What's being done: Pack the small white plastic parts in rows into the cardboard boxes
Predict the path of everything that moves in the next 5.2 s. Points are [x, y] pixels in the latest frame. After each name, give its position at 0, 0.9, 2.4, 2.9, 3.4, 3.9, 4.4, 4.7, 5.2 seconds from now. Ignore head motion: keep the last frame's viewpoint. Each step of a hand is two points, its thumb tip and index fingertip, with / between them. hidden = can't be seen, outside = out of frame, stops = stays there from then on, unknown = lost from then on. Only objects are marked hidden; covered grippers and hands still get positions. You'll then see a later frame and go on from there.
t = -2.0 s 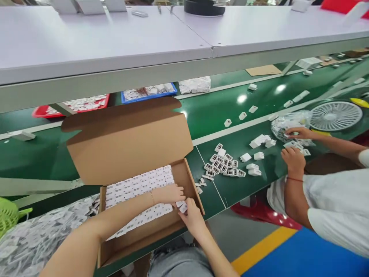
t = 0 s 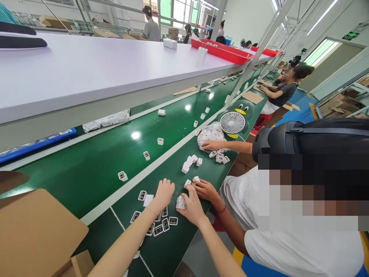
bunch of white plastic parts: [181, 202] [189, 192] outside outside outside outside outside outside outside
left hand: [169, 192]/[172, 189] [189, 192]/[190, 185] outside outside outside outside outside outside outside
right hand: [180, 209]/[181, 197] [189, 204]/[188, 194] outside outside outside outside outside outside outside

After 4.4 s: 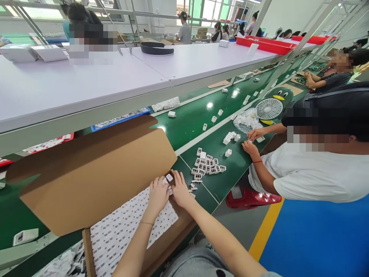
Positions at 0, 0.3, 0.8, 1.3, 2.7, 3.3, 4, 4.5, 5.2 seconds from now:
bunch of white plastic parts: [170, 183] [171, 184] [169, 191] hidden hidden hidden hidden hidden hidden
bunch of white plastic parts: [231, 138] [231, 138] [231, 138] hidden [223, 139] [218, 147] [194, 171] [182, 205] [178, 197]
left hand: [167, 189]/[169, 187] [171, 190]/[172, 187] [165, 196]/[166, 190] [190, 166]/[191, 165] [222, 143]/[218, 140] [217, 148]/[217, 143] [191, 173]/[195, 165] [174, 204]/[183, 198] [174, 187]/[179, 184]
right hand: [173, 193]/[173, 185] [176, 183]/[175, 178] [182, 199]/[178, 197] [189, 187]/[188, 184] [229, 139]/[224, 134] [223, 149]/[220, 143] [198, 177]/[198, 166] [180, 216]/[186, 205] [175, 205]/[183, 193]

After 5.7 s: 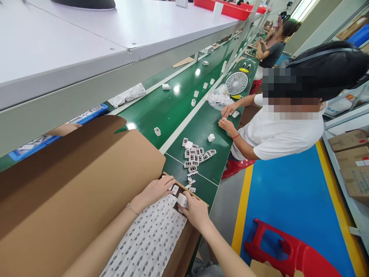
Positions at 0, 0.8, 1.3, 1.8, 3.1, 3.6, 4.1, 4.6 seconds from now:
bunch of white plastic parts: [180, 198] [179, 194] [178, 194] [182, 203] [194, 212] [197, 217] [184, 208] [180, 199]
left hand: [172, 190]/[177, 183] [156, 187]/[173, 179] [160, 187]/[175, 175] [179, 212]/[176, 211] [200, 224]/[195, 218] [198, 230]/[197, 220] [186, 217]/[181, 211] [186, 208]/[174, 202]
right hand: [180, 205]/[183, 195] [183, 200]/[183, 191] [183, 199]/[183, 196] [195, 208]/[188, 203] [200, 209]/[193, 211] [200, 209]/[194, 211] [186, 195]/[181, 195] [210, 144]/[209, 139]

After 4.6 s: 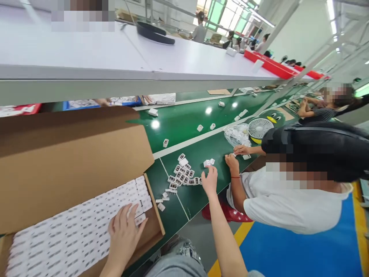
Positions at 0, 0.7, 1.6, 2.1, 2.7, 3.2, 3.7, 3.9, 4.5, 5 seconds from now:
small bunch of white plastic parts: [209, 162] [151, 238] [145, 224] [149, 217] hidden hidden hidden hidden hidden hidden
white plastic charger shell: hidden hidden [207, 168] [206, 167] [145, 245] [148, 217] [147, 214] [147, 216] hidden hidden
white plastic charger shell: hidden hidden [182, 136] [182, 136] [182, 136] [182, 136] [182, 136] [182, 136] [173, 137] [188, 200]
left hand: [144, 220]/[138, 207] [125, 253]/[123, 240] [130, 242]/[130, 231] [138, 237]/[138, 222] [135, 239]/[131, 221] [137, 212]/[130, 198] [163, 154]/[166, 151] [164, 146]/[164, 137] [166, 170]/[167, 169] [176, 211]/[179, 208]
right hand: [203, 172]/[204, 166] [156, 237]/[142, 232] [144, 234]/[144, 233] [206, 164]/[207, 165] [151, 240]/[145, 242] [144, 232]/[141, 226] [142, 229]/[145, 227] [139, 233]/[140, 232] [170, 140]/[170, 136] [191, 203]/[183, 194]

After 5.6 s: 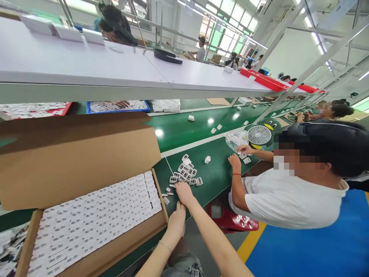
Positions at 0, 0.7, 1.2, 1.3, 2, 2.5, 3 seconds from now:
white plastic charger shell: hidden [186, 210] [185, 212] [185, 211] [172, 208] stops
white plastic charger shell: [189, 191] [187, 192] [187, 192] [187, 192] [187, 192] [190, 200] [190, 201]
small white plastic insert: hidden [194, 202] [186, 209] [187, 209] hidden hidden hidden
small white plastic insert: hidden hidden hidden hidden [202, 201] [198, 194] [191, 201]
left hand: [177, 217]/[182, 206] [191, 211]/[187, 206] [187, 212]/[186, 206] [187, 211]/[186, 206] [191, 205]/[186, 194] [196, 201]/[192, 197] [195, 202]/[192, 198]
right hand: [177, 187]/[174, 188] [195, 205]/[191, 200] [188, 211]/[182, 208] [188, 211]/[182, 207] [202, 203]/[202, 202] [200, 195]/[199, 194] [194, 200]/[191, 200]

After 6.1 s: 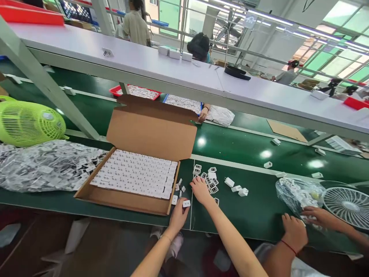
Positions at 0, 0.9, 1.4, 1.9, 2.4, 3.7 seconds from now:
white plastic charger shell: hidden [199, 181] [204, 216] [203, 216] [204, 216] hidden
small white plastic insert: hidden [221, 217] [206, 213] [204, 217] [205, 217] hidden
left hand: [188, 207]/[189, 201] [200, 189]/[203, 187] [207, 221]/[207, 215] [207, 222]/[208, 216] [204, 214]/[207, 214] unknown
right hand: [193, 187]/[191, 185] [227, 222]/[223, 216] [208, 216]/[207, 210] [206, 220]/[204, 214] [206, 219]/[203, 213] unknown

